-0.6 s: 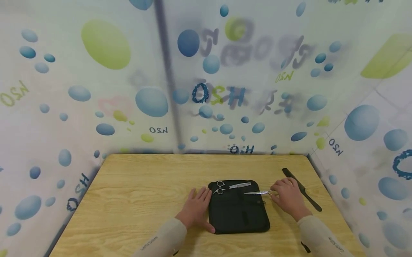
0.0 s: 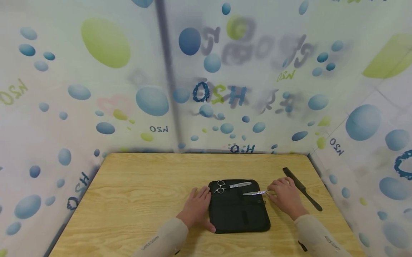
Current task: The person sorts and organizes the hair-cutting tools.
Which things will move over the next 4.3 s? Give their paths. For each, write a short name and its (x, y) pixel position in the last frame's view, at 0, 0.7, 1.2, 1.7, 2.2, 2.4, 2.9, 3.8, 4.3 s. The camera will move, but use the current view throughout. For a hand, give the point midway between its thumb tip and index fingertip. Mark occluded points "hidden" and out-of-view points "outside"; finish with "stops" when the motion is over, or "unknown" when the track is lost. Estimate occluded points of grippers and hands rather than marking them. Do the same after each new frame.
silver straight-blade scissors: (260, 193) (255, 193) (252, 193) (250, 193) (246, 194) (245, 194) stops
right hand: (265, 193) (260, 192) (257, 192) (255, 193) (251, 194) (249, 194) (247, 195) (248, 194) (252, 196)

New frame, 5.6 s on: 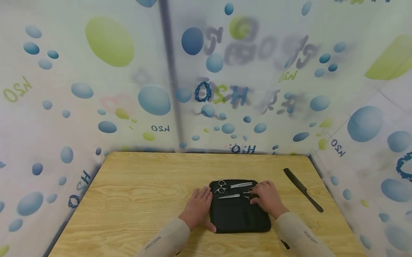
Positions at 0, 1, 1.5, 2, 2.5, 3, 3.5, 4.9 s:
right hand: (246, 197) (244, 197) (243, 198) (243, 197) (243, 197) (245, 197) (261, 189) (308, 201)

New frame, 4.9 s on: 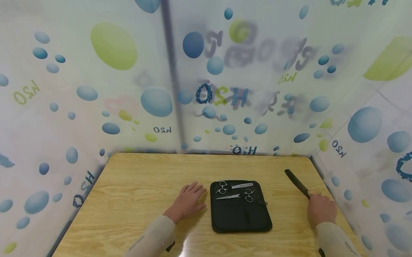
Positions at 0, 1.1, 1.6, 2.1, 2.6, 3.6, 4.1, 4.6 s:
black comb: (304, 191) (300, 192) (293, 192) (290, 192) (285, 190) (264, 179) (247, 181) (235, 191)
right hand: (309, 202) (303, 200) (296, 200) (294, 200) (291, 201) (269, 187) (255, 191) (243, 197)

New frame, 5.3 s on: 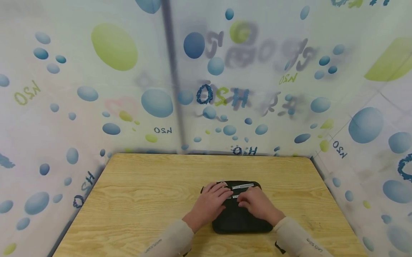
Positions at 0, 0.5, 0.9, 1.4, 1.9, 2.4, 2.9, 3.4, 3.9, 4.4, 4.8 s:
black comb: (230, 199) (230, 202) (231, 203) (224, 208) (222, 214) (222, 214) (223, 214) (222, 212) (219, 209) (223, 209) (225, 209)
black zippered tool case: (241, 208) (241, 208) (241, 208) (241, 208) (241, 208) (241, 208) (240, 208) (239, 205) (235, 200) stops
left hand: (226, 200) (225, 201) (225, 204) (220, 206) (218, 211) (219, 213) (219, 212) (219, 211) (216, 206) (220, 207) (222, 207)
right hand: (234, 203) (233, 205) (233, 207) (243, 200) (259, 204) (261, 211) (260, 212) (258, 212) (253, 208) stops

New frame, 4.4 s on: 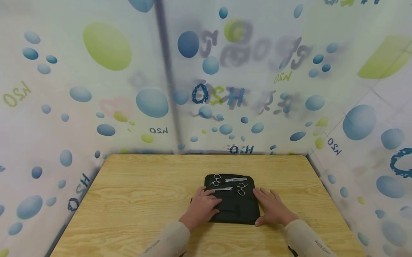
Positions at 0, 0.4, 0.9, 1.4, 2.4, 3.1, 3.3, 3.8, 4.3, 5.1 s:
black comb: (220, 208) (222, 209) (216, 206) (216, 206) (223, 207) (227, 207) stops
left hand: (217, 206) (219, 206) (205, 203) (196, 204) (200, 206) (205, 206) (206, 206) (207, 208) (208, 209) (206, 207)

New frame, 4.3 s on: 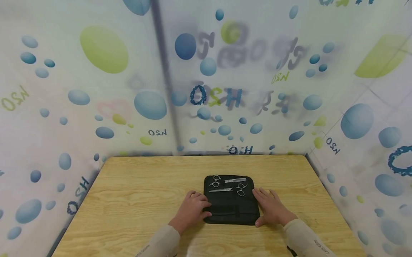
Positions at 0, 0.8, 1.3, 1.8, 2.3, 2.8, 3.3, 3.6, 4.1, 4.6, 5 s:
left hand: (208, 210) (205, 208) (205, 207) (202, 207) (202, 208) (203, 209) (198, 195) (199, 188) (201, 185) stops

